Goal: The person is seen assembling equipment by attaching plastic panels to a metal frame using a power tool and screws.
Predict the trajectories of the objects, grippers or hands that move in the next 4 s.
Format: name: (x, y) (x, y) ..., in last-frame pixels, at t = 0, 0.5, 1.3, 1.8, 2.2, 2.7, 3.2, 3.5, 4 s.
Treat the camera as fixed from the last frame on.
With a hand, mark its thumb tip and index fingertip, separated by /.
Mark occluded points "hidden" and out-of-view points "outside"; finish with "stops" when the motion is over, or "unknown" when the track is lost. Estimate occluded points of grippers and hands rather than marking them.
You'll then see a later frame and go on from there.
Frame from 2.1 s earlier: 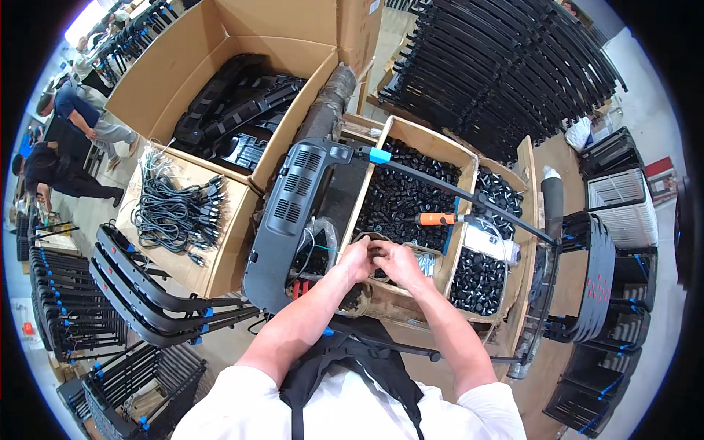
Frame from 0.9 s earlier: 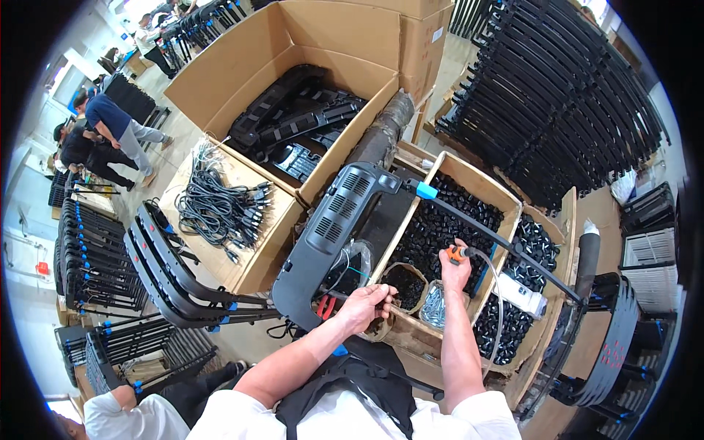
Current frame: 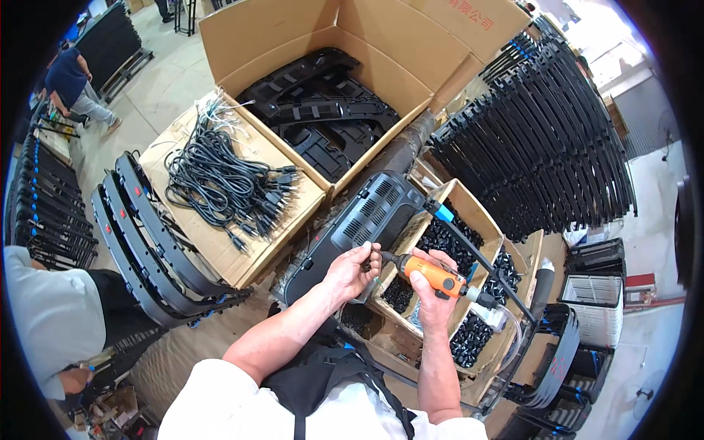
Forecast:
orange pneumatic screwdriver: (433, 276) (417, 265) (404, 194) (404, 185) (392, 166) (396, 171) (401, 178) (400, 215) (401, 216)
handful of small black screws: (366, 265) (360, 259) (367, 279) (363, 267) (364, 264) (361, 256) (360, 243) (361, 236) (360, 237)
left hand: (368, 243)/(378, 248) (362, 237)/(373, 242) (372, 261)/(382, 266) (366, 250)/(378, 253) (370, 242)/(379, 248) (366, 234)/(375, 240) (358, 221)/(369, 224) (356, 214)/(367, 218) (356, 215)/(368, 215)
right hand: (413, 275)/(433, 253) (402, 267)/(423, 245) (395, 198)/(413, 180) (395, 188)/(412, 172) (383, 177)/(394, 161) unknown

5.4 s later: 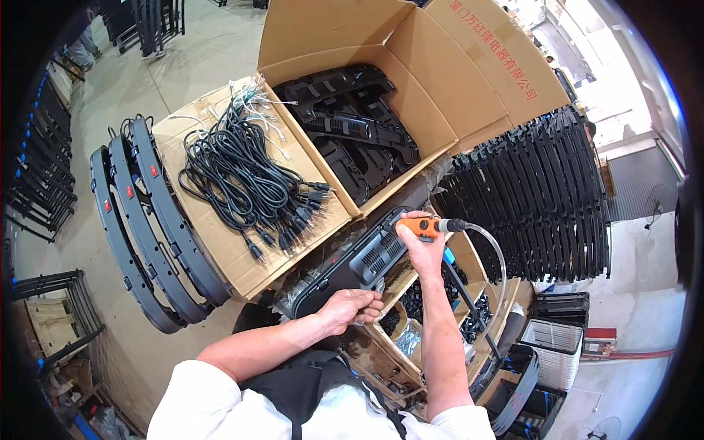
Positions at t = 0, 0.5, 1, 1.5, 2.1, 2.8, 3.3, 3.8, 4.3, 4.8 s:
orange pneumatic screwdriver: (419, 227) (422, 287) (415, 310) (394, 297) (379, 297) (373, 294) (384, 324) (369, 320) (354, 312) (406, 329)
handful of small black screws: (363, 311) (346, 297) (349, 298) (341, 329) (330, 327) (328, 324) (325, 316) (325, 315) (333, 324) (341, 334)
left hand: (372, 295)/(379, 298) (348, 276)/(358, 280) (349, 276)/(360, 280) (344, 309)/(355, 315) (333, 308)/(343, 316) (329, 303)/(339, 309) (322, 295)/(331, 300) (324, 296)/(335, 293) (336, 305)/(347, 304) (349, 318)/(359, 323)
right hand: (400, 228)/(409, 217) (403, 288)/(421, 265) (395, 310)/(413, 286) (375, 299)/(391, 275) (358, 299)/(371, 274) (351, 300)/(362, 275) (364, 328)/(379, 301) (349, 323)/(364, 297) (335, 315)/(343, 295) (385, 330)/(406, 305)

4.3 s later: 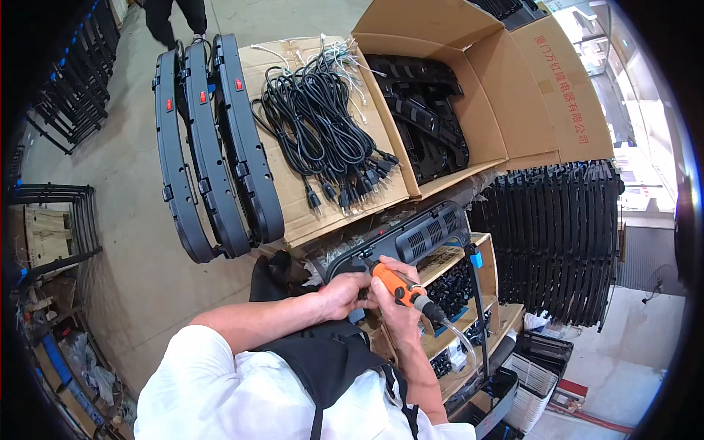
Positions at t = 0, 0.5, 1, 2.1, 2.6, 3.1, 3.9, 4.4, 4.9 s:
orange pneumatic screwdriver: (397, 285) (444, 312) (415, 407) (365, 394) (370, 348) (373, 353) stops
metal frame with vented plastic panel: (396, 244) (396, 244) (396, 244) (400, 247) (395, 246) (392, 247) (389, 232) (364, 175) (135, 19)
handful of small black screws: (362, 295) (366, 307) (382, 326) hidden hidden hidden hidden hidden hidden
left hand: (371, 277)/(381, 278) (379, 293)/(386, 300) (393, 314)/(399, 324) (377, 353)/(367, 342) (373, 346)/(351, 336) (373, 343)/(354, 337) (361, 327)/(359, 332) (279, 376)/(291, 368) (83, 191)/(99, 177)
right hand: (376, 283)/(390, 266) (424, 308)/(448, 289) (414, 407)/(419, 398) (366, 387)/(363, 382) (369, 348)/(363, 341) (420, 376)/(414, 372) (492, 289)/(487, 300) unknown

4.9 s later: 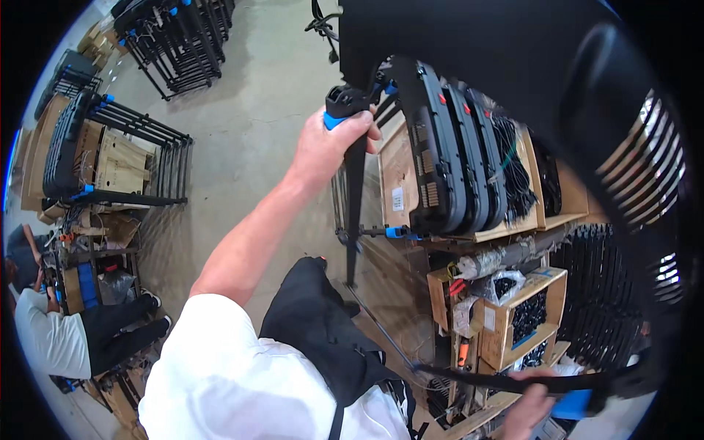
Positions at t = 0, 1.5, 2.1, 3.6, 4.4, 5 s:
metal frame with vented plastic panel: (539, 66) (394, 132) stops
left hand: (366, 118)/(371, 116) (367, 132)/(381, 145) (371, 146)/(405, 165) (311, 299)/(300, 301) (411, 311)/(403, 306) (386, 295)/(376, 293)
right hand: (536, 378)/(533, 378) (381, 289)/(381, 288) (379, 328)/(378, 326) (370, 388)/(367, 386) (413, 393)/(408, 391) outside

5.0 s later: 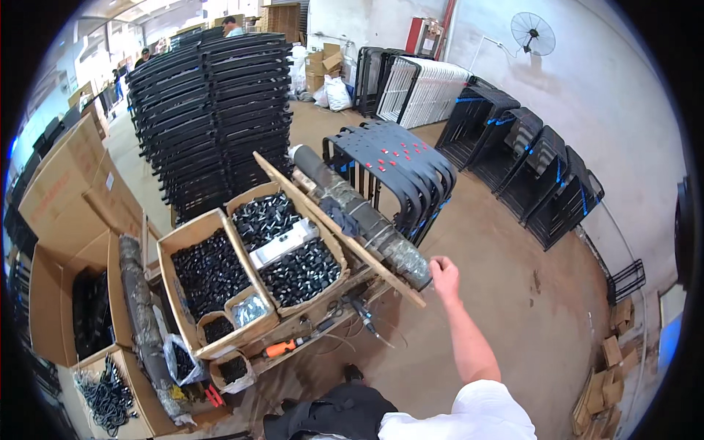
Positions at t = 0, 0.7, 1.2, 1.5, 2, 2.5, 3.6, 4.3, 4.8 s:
black metal frame with blue clips: (424, 145) (424, 145) (418, 142) (440, 139) (474, 190) (484, 204) (127, 369) (129, 347) (143, 335)
black pneumatic gun with hose: (364, 315) (364, 315) (364, 315) (364, 315) (364, 315) (364, 315) (364, 315) (364, 315) (392, 310)
left hand: (261, 436)/outside (270, 404)/(267, 408) (316, 381)/(315, 385) (341, 338)/(332, 339) (473, 219)/(471, 227) (484, 253)/(475, 266) (159, 388)/(158, 390) (152, 390)/(142, 389) (272, 293)/(275, 290)
right hand: (431, 262)/(429, 262) (450, 201)/(451, 203) (431, 164)/(429, 171) (448, 161)/(447, 171) (484, 244)/(476, 250) (457, 290)/(448, 295) (409, 240)/(409, 247) (363, 307)/(372, 300) (373, 312)/(374, 306)

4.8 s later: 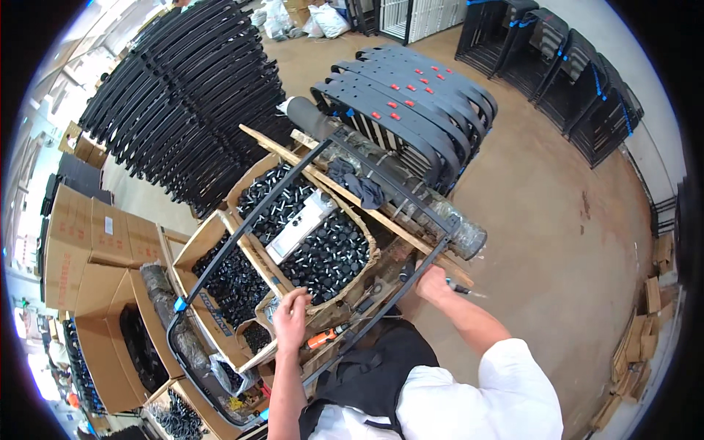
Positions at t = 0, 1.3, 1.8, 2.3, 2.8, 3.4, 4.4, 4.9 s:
black pneumatic gun with hose: (442, 282) (496, 254) (495, 271) (488, 279) (366, 140) (343, 115) (337, 113) (237, 215)
left hand: (299, 298)/(303, 292) (483, 222)/(484, 224) (483, 219)/(484, 223) (490, 214)/(489, 225) (340, 96)/(351, 107) (316, 87)/(324, 95) (314, 86)/(320, 90) (212, 183)/(221, 185)
right hand: (422, 280)/(422, 271) (477, 253)/(485, 240) (472, 255)/(476, 258) (471, 257)/(479, 255) (350, 132)/(362, 140) (324, 116)/(336, 123) (324, 118)/(327, 118) (224, 212)/(240, 213)

